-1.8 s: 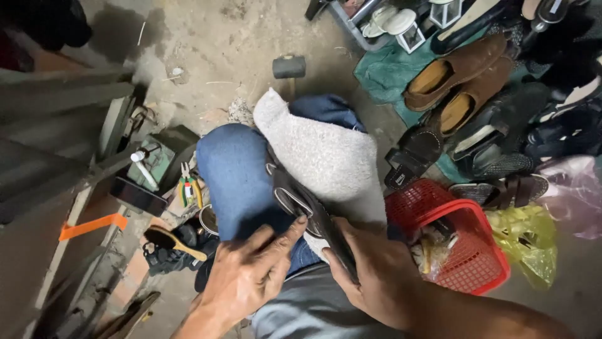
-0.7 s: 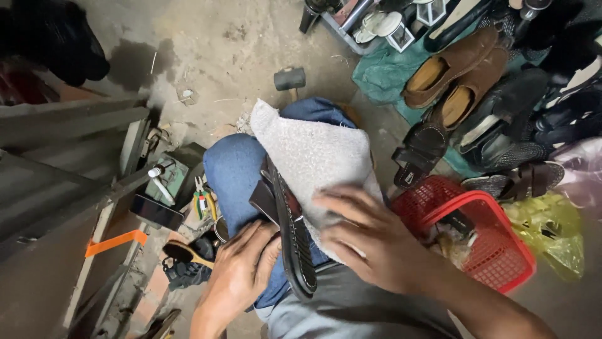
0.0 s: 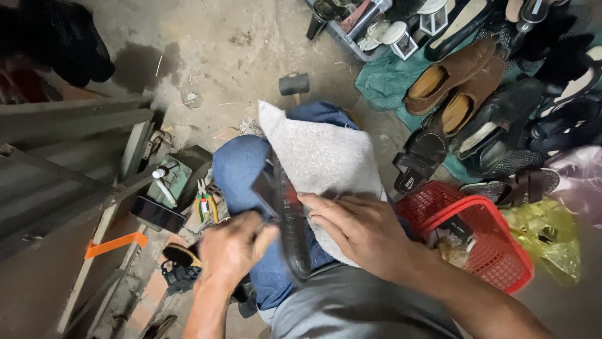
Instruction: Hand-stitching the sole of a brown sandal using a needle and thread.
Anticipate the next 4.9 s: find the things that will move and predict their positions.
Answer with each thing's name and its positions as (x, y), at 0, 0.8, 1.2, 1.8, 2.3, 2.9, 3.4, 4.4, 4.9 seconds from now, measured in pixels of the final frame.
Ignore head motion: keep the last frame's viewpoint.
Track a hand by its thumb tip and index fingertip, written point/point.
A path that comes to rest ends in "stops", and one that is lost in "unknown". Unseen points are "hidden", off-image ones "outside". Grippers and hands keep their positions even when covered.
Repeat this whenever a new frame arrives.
dark brown Nike sandal: (286, 215) (286, 211) (302, 206) (306, 200) (310, 199) (309, 195) (308, 200) (315, 192) (303, 196)
stitching awl needle: (261, 241) (249, 245) (269, 234) (272, 231) (289, 240) (288, 227) (286, 259) (277, 254) (184, 269)
thin dark thread: hidden hidden (286, 217) (289, 212) hidden hidden hidden (296, 212) (339, 194)
left hand: (276, 224)/(256, 231) (268, 238)/(267, 238) (278, 227)/(273, 213) (285, 222)/(286, 222) (306, 232)/(309, 232) (307, 219)/(311, 219) (307, 247)/(295, 259) (296, 249)/(301, 243) (193, 268)/(180, 255)
right hand: (316, 219)/(306, 195) (296, 293)/(301, 215) (333, 236)/(325, 198) (337, 218)/(341, 226) (335, 218)/(341, 223) (336, 226)/(337, 215) (335, 224)/(340, 220) (340, 218)/(345, 213) (423, 178)/(422, 162)

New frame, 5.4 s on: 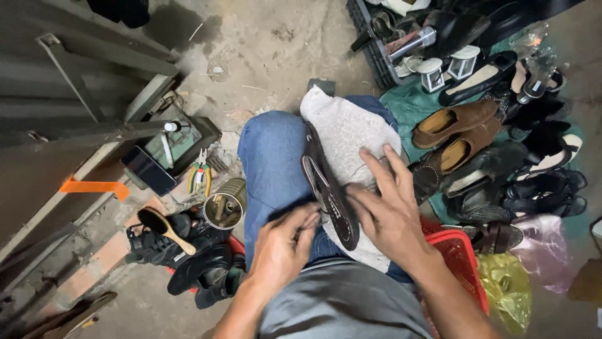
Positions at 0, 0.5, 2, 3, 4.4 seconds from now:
dark brown Nike sandal: (327, 186) (332, 189) (352, 187) (346, 195) (317, 209)
stitching awl needle: (303, 230) (323, 241) (361, 198) hidden (313, 219)
left hand: (310, 230)/(316, 205) (322, 242)/(332, 205) (347, 232)/(357, 204) (317, 241)/(345, 205) (311, 229)/(317, 215)
right hand: (351, 202)/(349, 191) (355, 256)/(356, 191) (406, 206)/(399, 211) (375, 228)/(380, 202) (387, 250)/(397, 234)

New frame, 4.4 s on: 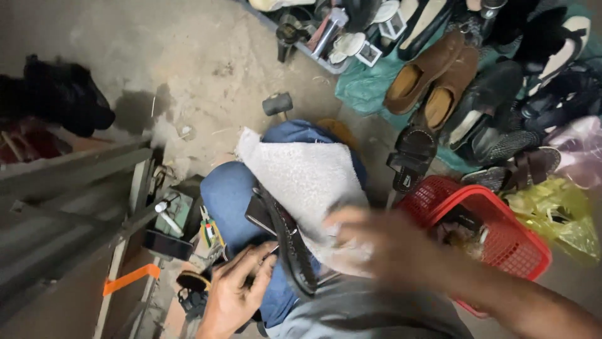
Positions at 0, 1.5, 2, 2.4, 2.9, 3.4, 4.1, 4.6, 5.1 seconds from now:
dark brown Nike sandal: (280, 237) (272, 241) (275, 229) (275, 229) (299, 214) (301, 214) (298, 213) (296, 214) (293, 220)
stitching awl needle: (269, 254) (265, 256) (255, 273) (253, 271) (263, 260) (261, 257) (256, 260) (262, 257) (268, 254)
thin dark thread: hidden hidden hidden hidden hidden hidden (273, 233) (285, 249) (286, 246)
left hand: (271, 264)/(272, 248) (272, 261)/(267, 259) (268, 277)/(263, 282) (270, 267)/(268, 277) (279, 253)/(281, 265) (274, 247)/(273, 232) (270, 244)/(271, 234) (284, 260)/(286, 259) (273, 263)/(270, 286)
right hand: (336, 266)/(343, 246) (309, 243)/(292, 227) (337, 267)/(317, 259) (300, 320)/(278, 241) (346, 252)/(386, 253) (347, 245)/(383, 249) (345, 247)/(383, 247) (345, 249)/(382, 246) (334, 268)/(372, 256)

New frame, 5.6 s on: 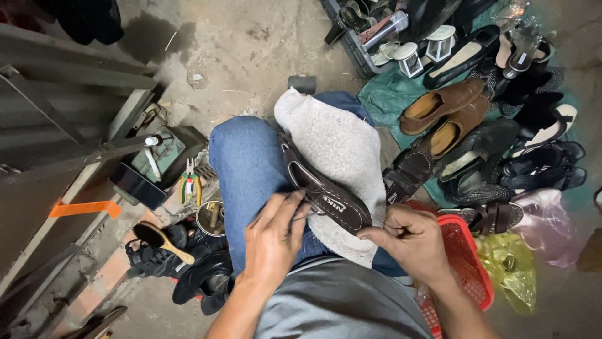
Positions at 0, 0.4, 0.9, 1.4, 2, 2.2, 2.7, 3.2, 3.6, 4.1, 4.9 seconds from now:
dark brown Nike sandal: (320, 190) (322, 190) (311, 195) (308, 194) (318, 191) (321, 190) (329, 174) (329, 171) (325, 170) (329, 172) (321, 185)
stitching awl needle: (299, 218) (282, 226) (194, 243) (289, 238) (317, 242) (310, 236) (353, 230) (322, 198) (342, 186) (343, 189) (309, 214)
thin dark thread: (315, 212) (316, 210) (355, 194) hidden hidden hidden hidden (321, 207) hidden hidden hidden
left hand: (305, 209)/(301, 193) (309, 216)/(312, 211) (210, 233)/(210, 231) (295, 242)/(302, 215) (312, 240)/(321, 209) (315, 234)/(323, 207) (341, 227)/(345, 189) (308, 230)/(314, 196) (326, 220)/(335, 191) (326, 221)/(339, 188) (317, 219)/(333, 187)
right hand: (363, 237)/(403, 242) (367, 233)/(407, 239) (465, 176)/(468, 169) (332, 211)/(336, 203) (386, 214)/(376, 204) (338, 254)/(347, 188) (388, 188)/(387, 200) (404, 179)/(389, 193) (399, 183)/(393, 203) (373, 202)/(368, 186) (343, 217)/(358, 190)

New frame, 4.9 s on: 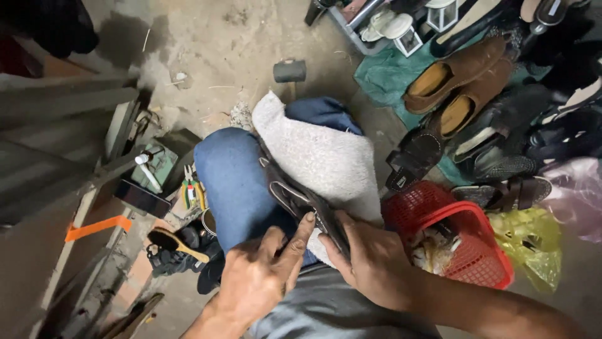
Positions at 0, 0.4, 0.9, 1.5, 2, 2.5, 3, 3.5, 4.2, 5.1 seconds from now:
dark brown Nike sandal: (303, 202) (299, 200) (291, 195) (282, 205) (281, 210) (286, 213) (289, 214) (291, 199) (321, 190) (318, 192)
stitching awl needle: (285, 243) hidden hidden hidden hidden (269, 229) (214, 255) (254, 245) (269, 231) (290, 258)
left hand: (296, 244)/(307, 214) (288, 241)/(306, 212) (280, 230)/(297, 211) (268, 234)/(275, 223) (269, 229)/(278, 221) (280, 239)/(282, 224) (231, 253)/(220, 255) (273, 245)/(265, 259) (288, 228)/(292, 234) (315, 241)/(305, 247)
right hand: (324, 240)/(337, 213) (324, 238)/(335, 208) (320, 243)/(332, 207) (364, 233)/(361, 216) (331, 252)/(325, 246) (320, 230)/(314, 214) (324, 228)/(318, 214) (383, 300)/(359, 296) (351, 221)/(373, 219) (355, 209)/(369, 211)

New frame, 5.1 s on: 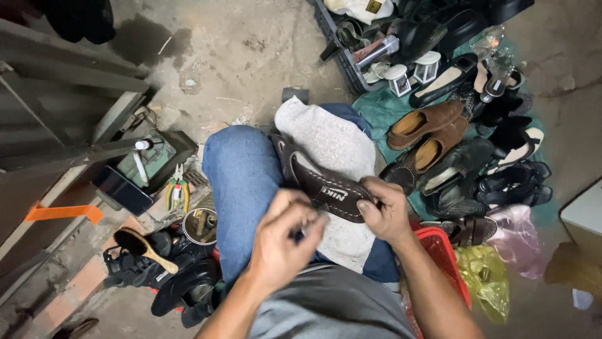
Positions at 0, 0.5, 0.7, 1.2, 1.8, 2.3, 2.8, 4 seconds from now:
dark brown Nike sandal: (323, 185) (324, 185) (322, 182) (320, 184) (306, 187) (309, 188) (318, 187) (328, 184)
stitching awl needle: (300, 234) (301, 216) (303, 217) (273, 245) (274, 223) (302, 239) (324, 240) (316, 201)
left hand: (325, 219)/(315, 223) (306, 211)/(320, 202) (309, 209)/(318, 191) (297, 246)/(301, 247) (286, 223)/(277, 186) (309, 239)/(313, 211) (321, 239)/(327, 206) (316, 236)/(319, 201)
right hand: (356, 200)/(364, 207) (356, 199)/(369, 207) (357, 198)/(369, 206) (352, 210)/(363, 210) (389, 173)/(402, 155) (339, 198)/(350, 211) (388, 215)/(371, 206) (364, 212)/(362, 212)

